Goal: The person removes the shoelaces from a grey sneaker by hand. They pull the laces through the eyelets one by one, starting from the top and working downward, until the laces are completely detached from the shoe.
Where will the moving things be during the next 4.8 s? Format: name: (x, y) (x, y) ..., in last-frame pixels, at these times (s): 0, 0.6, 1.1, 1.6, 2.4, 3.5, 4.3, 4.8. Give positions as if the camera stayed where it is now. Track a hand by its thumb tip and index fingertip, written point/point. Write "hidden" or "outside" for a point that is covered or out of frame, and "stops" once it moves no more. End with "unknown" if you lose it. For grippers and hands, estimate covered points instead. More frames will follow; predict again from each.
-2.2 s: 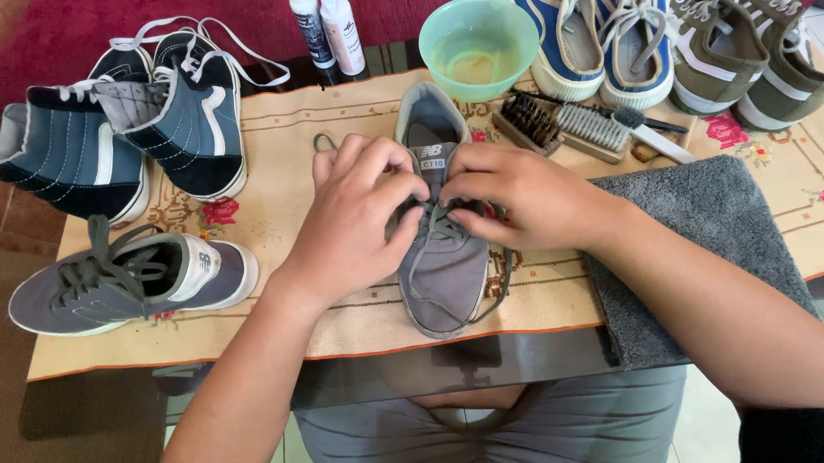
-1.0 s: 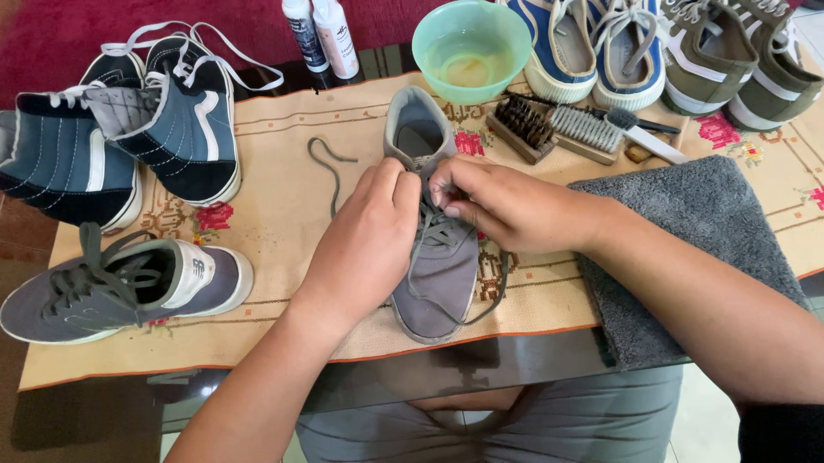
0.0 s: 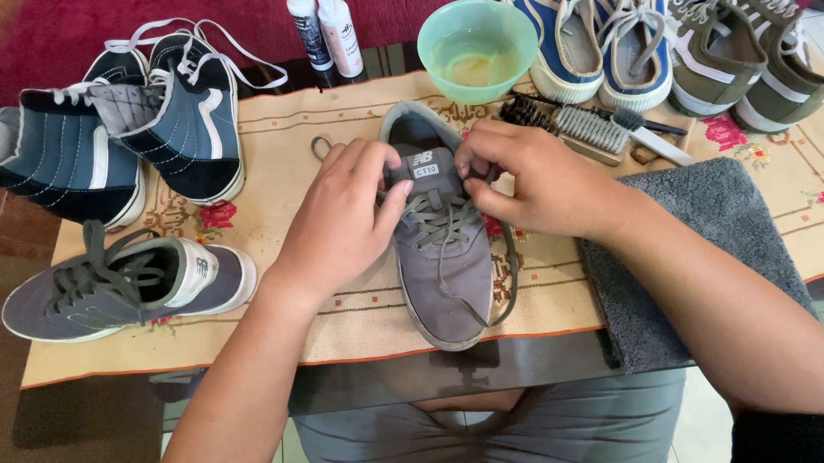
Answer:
grey New Balance sneaker: (438, 226) (437, 230) (439, 229) (446, 224) (454, 218) (435, 219) stops
dark grey shoelace: (444, 228) (440, 228) (447, 221) (452, 219) (458, 218) (455, 206) (451, 214) (452, 218)
left hand: (403, 184)/(399, 168) (383, 212)/(425, 192) (380, 207)/(423, 165) (424, 189)/(409, 212) (415, 198)/(413, 201) (400, 190)/(401, 191) (421, 179)/(406, 193) (421, 182)/(415, 186)
right hand: (467, 184)/(470, 179) (479, 189)/(433, 184) (490, 190)/(466, 143) (456, 189)/(455, 150) (462, 183)/(452, 163) (584, 76)/(585, 64) (490, 136)/(488, 123) (467, 158)/(453, 127)

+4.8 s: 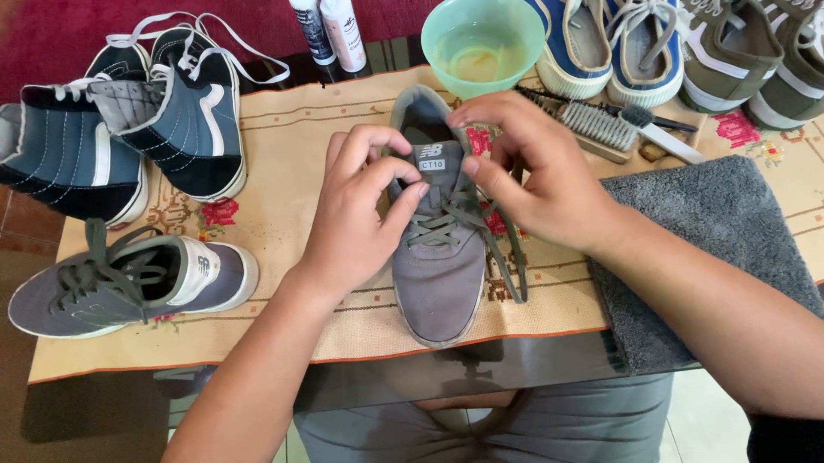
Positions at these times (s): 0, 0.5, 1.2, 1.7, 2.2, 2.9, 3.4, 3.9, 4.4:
dark grey shoelace: (453, 219) (439, 222) (437, 222) (427, 217) (439, 223) (415, 210) (437, 224) (443, 231) (445, 233)
left hand: (422, 181)/(416, 185) (398, 189)/(402, 181) (420, 202)/(416, 201) (341, 155)/(345, 162) (431, 202)/(415, 199) (255, 149)/(237, 120) (462, 229)/(433, 212) (451, 233)/(445, 245) (469, 240)/(429, 235)
right hand: (469, 157)/(455, 125) (466, 186)/(445, 173) (466, 186)/(443, 170) (472, 185)/(446, 171) (462, 186)/(443, 171) (469, 185)/(442, 171) (452, 185)/(442, 172) (449, 193)/(441, 173) (451, 175)/(449, 165)

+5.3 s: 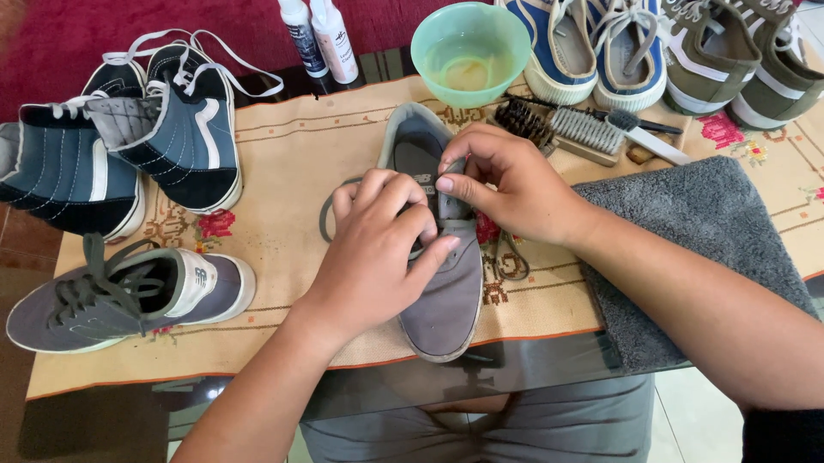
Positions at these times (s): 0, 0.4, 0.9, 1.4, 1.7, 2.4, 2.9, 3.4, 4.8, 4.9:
grey New Balance sneaker: (435, 231) (433, 231) (430, 229) (428, 219) stops
dark grey shoelace: (443, 239) (438, 239) (444, 234) (434, 227) (418, 234) (431, 241) (405, 219) (421, 237) (431, 242) (429, 242)
left hand: (457, 243)/(423, 247) (459, 280)/(435, 286) (450, 246)/(427, 227) (452, 266)/(441, 272) (434, 356)/(416, 365) (445, 226)/(434, 229) (485, 298)/(478, 306) (486, 395)/(476, 397) (410, 235)/(408, 241) (395, 255)/(422, 231)

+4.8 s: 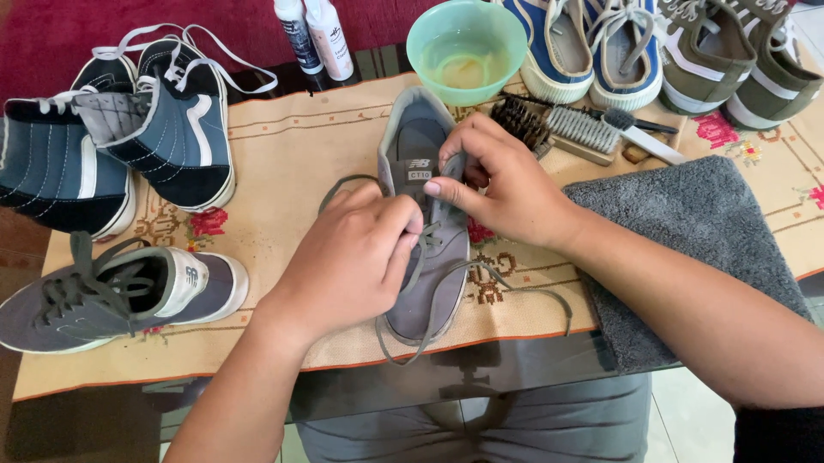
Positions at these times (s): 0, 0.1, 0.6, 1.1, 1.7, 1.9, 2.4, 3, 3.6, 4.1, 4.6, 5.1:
dark grey shoelace: (426, 242) (424, 242) (415, 237) (432, 243) (438, 258) (416, 235) (412, 234) (405, 232) (425, 232) stops
left hand: (404, 235)/(402, 241) (389, 255)/(417, 230) (374, 192)/(399, 190) (414, 234)/(436, 231) (423, 232)/(436, 216) (369, 209)/(374, 206) (369, 221)/(358, 219) (322, 191)/(318, 211) (382, 252)/(415, 253) (350, 224)/(359, 230) (384, 199)/(383, 198) (388, 212)/(386, 225)
right hand: (429, 186)/(442, 167) (429, 186)/(441, 169) (430, 184)/(438, 174) (429, 176)/(441, 163) (426, 185)/(435, 167) (425, 181)/(437, 167) (424, 181)/(438, 166) (428, 179)/(443, 167) (440, 167)/(451, 153) (432, 170)/(438, 157) stops

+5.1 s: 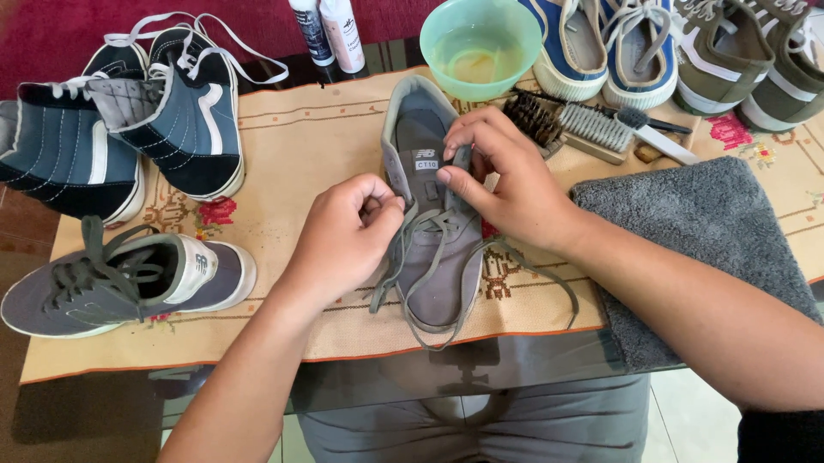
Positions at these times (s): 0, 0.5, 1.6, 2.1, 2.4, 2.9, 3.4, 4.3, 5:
left hand: (397, 204)/(395, 218) (324, 232)/(310, 241) (337, 222)/(364, 208) (399, 216)/(407, 213) (402, 215)/(405, 214) (407, 221)/(401, 225) (413, 217)/(412, 227) (419, 229)/(438, 208) (388, 212)/(392, 223)
right hand: (442, 166)/(450, 155) (450, 165)/(458, 157) (453, 163)/(456, 156) (450, 219)/(444, 205) (443, 223)/(439, 213) (441, 215)/(440, 212) (442, 215)/(438, 212) (457, 221)/(461, 212) (469, 216)/(457, 208)

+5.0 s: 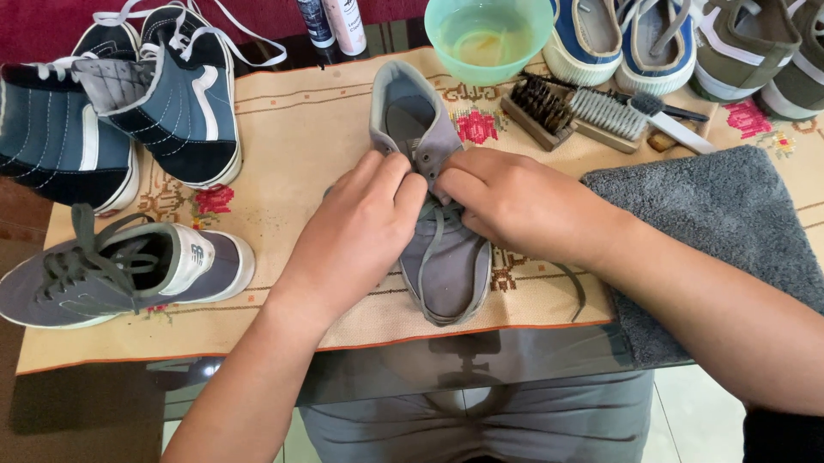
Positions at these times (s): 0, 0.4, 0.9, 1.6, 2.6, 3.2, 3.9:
grey New Balance sneaker: (435, 195) (433, 197) (433, 196) (420, 189) (406, 183) (411, 185) (435, 171)
dark grey shoelace: (438, 213) (434, 215) (433, 212) (420, 206) (406, 196) (415, 202) (435, 172)
left hand: (392, 201)/(397, 213) (391, 211)/(405, 206) (399, 215)/(401, 185) (381, 202)/(378, 184) (355, 147)/(340, 154) (381, 200)/(387, 196) (335, 145)/(326, 145)
right hand: (476, 206)/(464, 197) (479, 205)/(453, 199) (471, 199)/(439, 178) (467, 203)/(442, 172) (496, 125)/(509, 99) (444, 223)/(430, 159) (495, 115)/(508, 83)

